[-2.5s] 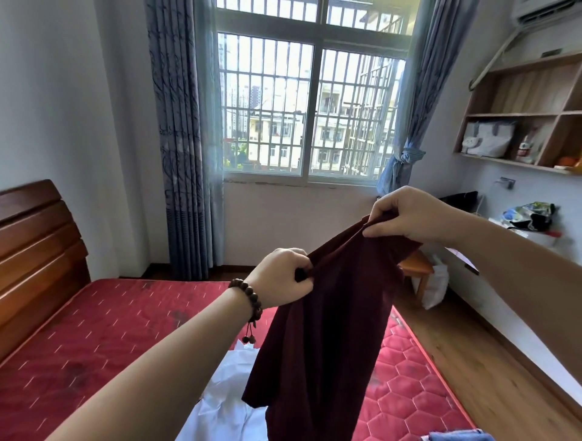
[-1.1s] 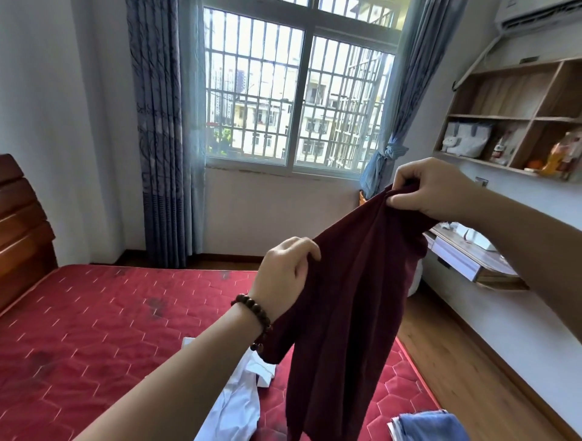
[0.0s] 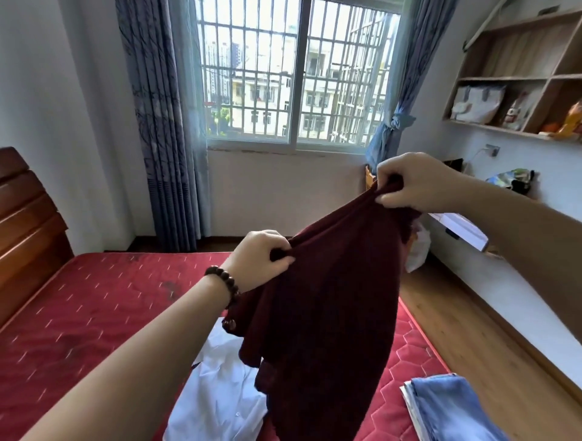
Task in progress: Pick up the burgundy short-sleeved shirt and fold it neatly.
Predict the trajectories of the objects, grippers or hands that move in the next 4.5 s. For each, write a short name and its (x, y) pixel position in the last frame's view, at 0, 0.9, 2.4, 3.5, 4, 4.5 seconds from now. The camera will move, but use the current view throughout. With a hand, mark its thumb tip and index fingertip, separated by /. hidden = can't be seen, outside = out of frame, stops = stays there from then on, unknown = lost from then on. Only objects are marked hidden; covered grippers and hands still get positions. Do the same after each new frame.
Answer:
burgundy short-sleeved shirt: (332, 314) (433, 379) outside outside outside outside
left hand: (290, 257)/(290, 256) (290, 374)/(290, 374) outside (273, 425)/(277, 422) (311, 414)/(308, 405) (313, 387)/(307, 389)
right hand: (378, 200)/(386, 195) (550, 230)/(567, 226) outside (366, 368)/(367, 367) (352, 383)/(350, 374) (339, 377)/(343, 369)

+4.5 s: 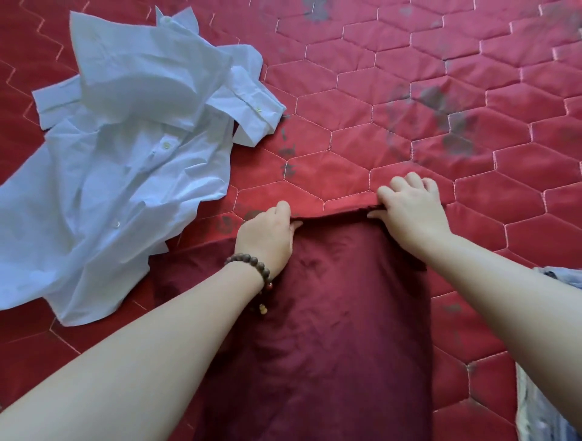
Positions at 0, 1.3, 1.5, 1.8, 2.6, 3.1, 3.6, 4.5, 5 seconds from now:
burgundy short-sleeved shirt: (323, 355) (319, 383) (318, 370) (316, 409) outside outside (304, 381) (305, 434) (312, 436)
left hand: (297, 216)/(283, 217) (289, 365)/(277, 312) outside/(312, 380) outside/(261, 404) outside outside/(242, 409) (253, 386)/(248, 324) (244, 420)/(251, 364) (243, 427)/(247, 371)
right hand: (369, 212)/(385, 200) (363, 357)/(379, 314) (323, 426)/(330, 376) outside outside outside/(279, 411) (224, 270)/(221, 226) (319, 338)/(297, 338) (264, 342)/(289, 330)

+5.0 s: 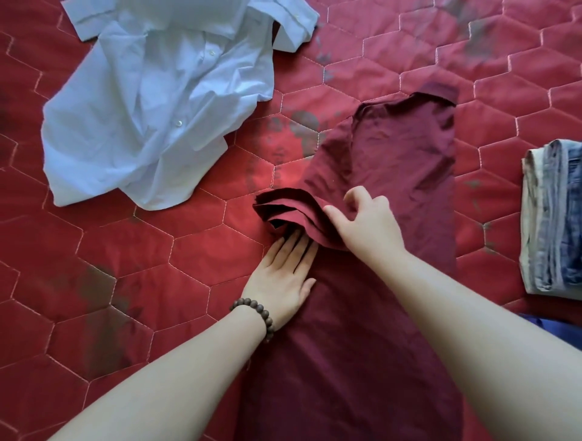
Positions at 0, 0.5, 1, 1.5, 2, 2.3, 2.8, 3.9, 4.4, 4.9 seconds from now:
burgundy short-sleeved shirt: (368, 273) (366, 272) (364, 272) (368, 273) (373, 260) (374, 252) (375, 245) (368, 302) (368, 312) (376, 327)
left hand: (311, 276)/(306, 243) (315, 281)/(304, 251) (311, 292)/(299, 264) (290, 267)/(304, 222) (300, 251)/(323, 241) (312, 236)/(318, 223) (335, 249)/(332, 207) (316, 349)/(308, 305) (229, 438)/(256, 390) (278, 410)/(304, 400)
right hand: (327, 206)/(343, 202) (369, 242)/(360, 237) (355, 200)/(368, 200) (355, 178)/(371, 174) (332, 136)/(325, 126) (359, 122)/(354, 109) (326, 150)/(327, 122) (408, 360)/(427, 322) outside/(444, 408) outside

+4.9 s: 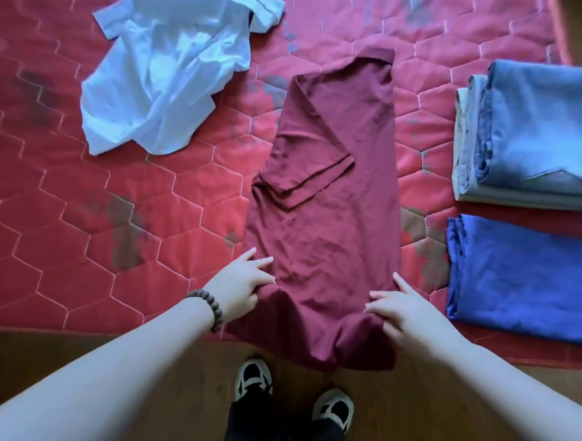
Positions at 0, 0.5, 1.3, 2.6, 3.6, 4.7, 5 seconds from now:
burgundy short-sleeved shirt: (326, 223) (331, 160) (322, 147) (329, 149) (330, 135) (325, 143) (326, 131)
left hand: (250, 284)/(272, 282) (276, 159)/(271, 175) (261, 125)/(264, 139) (270, 104)/(265, 103) (294, 78)/(290, 79) (313, 112)/(306, 88) (305, 123)/(297, 98)
right hand: (383, 321)/(366, 315) (373, 178)/(369, 191) (381, 123)/(378, 121) (408, 88)/(398, 126) (376, 98)/(384, 83) (342, 104)/(346, 85) (354, 115)/(364, 95)

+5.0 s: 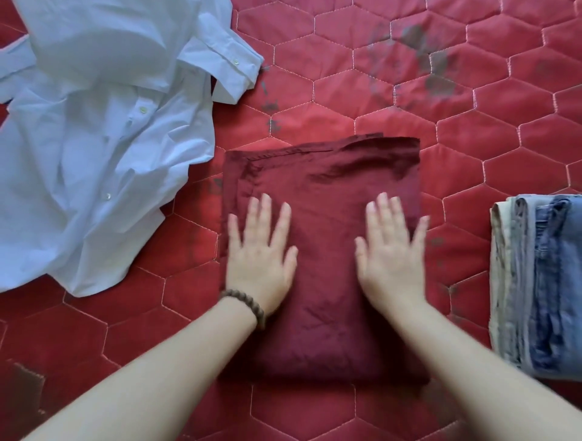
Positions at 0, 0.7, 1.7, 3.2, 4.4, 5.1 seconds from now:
burgundy short-sleeved shirt: (323, 259) (322, 258) (312, 292) (352, 242) (322, 299) (321, 298)
left hand: (294, 247)/(281, 207) (291, 351)/(286, 303) (375, 263)/(384, 252) (239, 252)/(238, 259) (300, 238)/(292, 197) (264, 204)/(252, 209)
right hand: (360, 238)/(374, 206) (313, 357)/(321, 313) (378, 284)/(403, 271) (393, 350)/(384, 335) (358, 315)/(389, 282) (362, 224)/(369, 223)

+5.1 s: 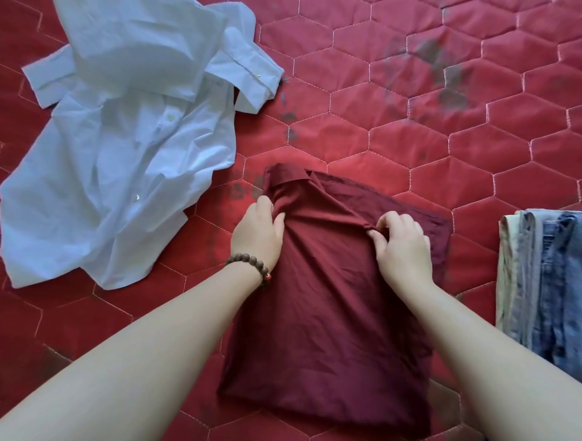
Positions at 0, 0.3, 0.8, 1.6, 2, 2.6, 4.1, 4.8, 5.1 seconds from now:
burgundy short-sleeved shirt: (332, 300) (333, 299) (343, 297) (344, 293) (339, 298) (351, 256) (354, 260) (354, 259) (346, 283)
left hand: (281, 210)/(269, 213) (304, 227)/(301, 197) (313, 259)/(315, 224) (263, 374)/(277, 336) (241, 294)/(285, 280) (275, 238)/(263, 264) (324, 239)/(329, 209) (315, 233)/(310, 202) (304, 256)/(300, 223)
right hand: (373, 231)/(380, 230) (367, 239)/(375, 213) (378, 276)/(396, 248) (355, 400)/(364, 354) (429, 354)/(386, 313) (409, 284)/(401, 292) (333, 250)/(346, 220) (391, 266)/(428, 246) (387, 287)/(417, 260)

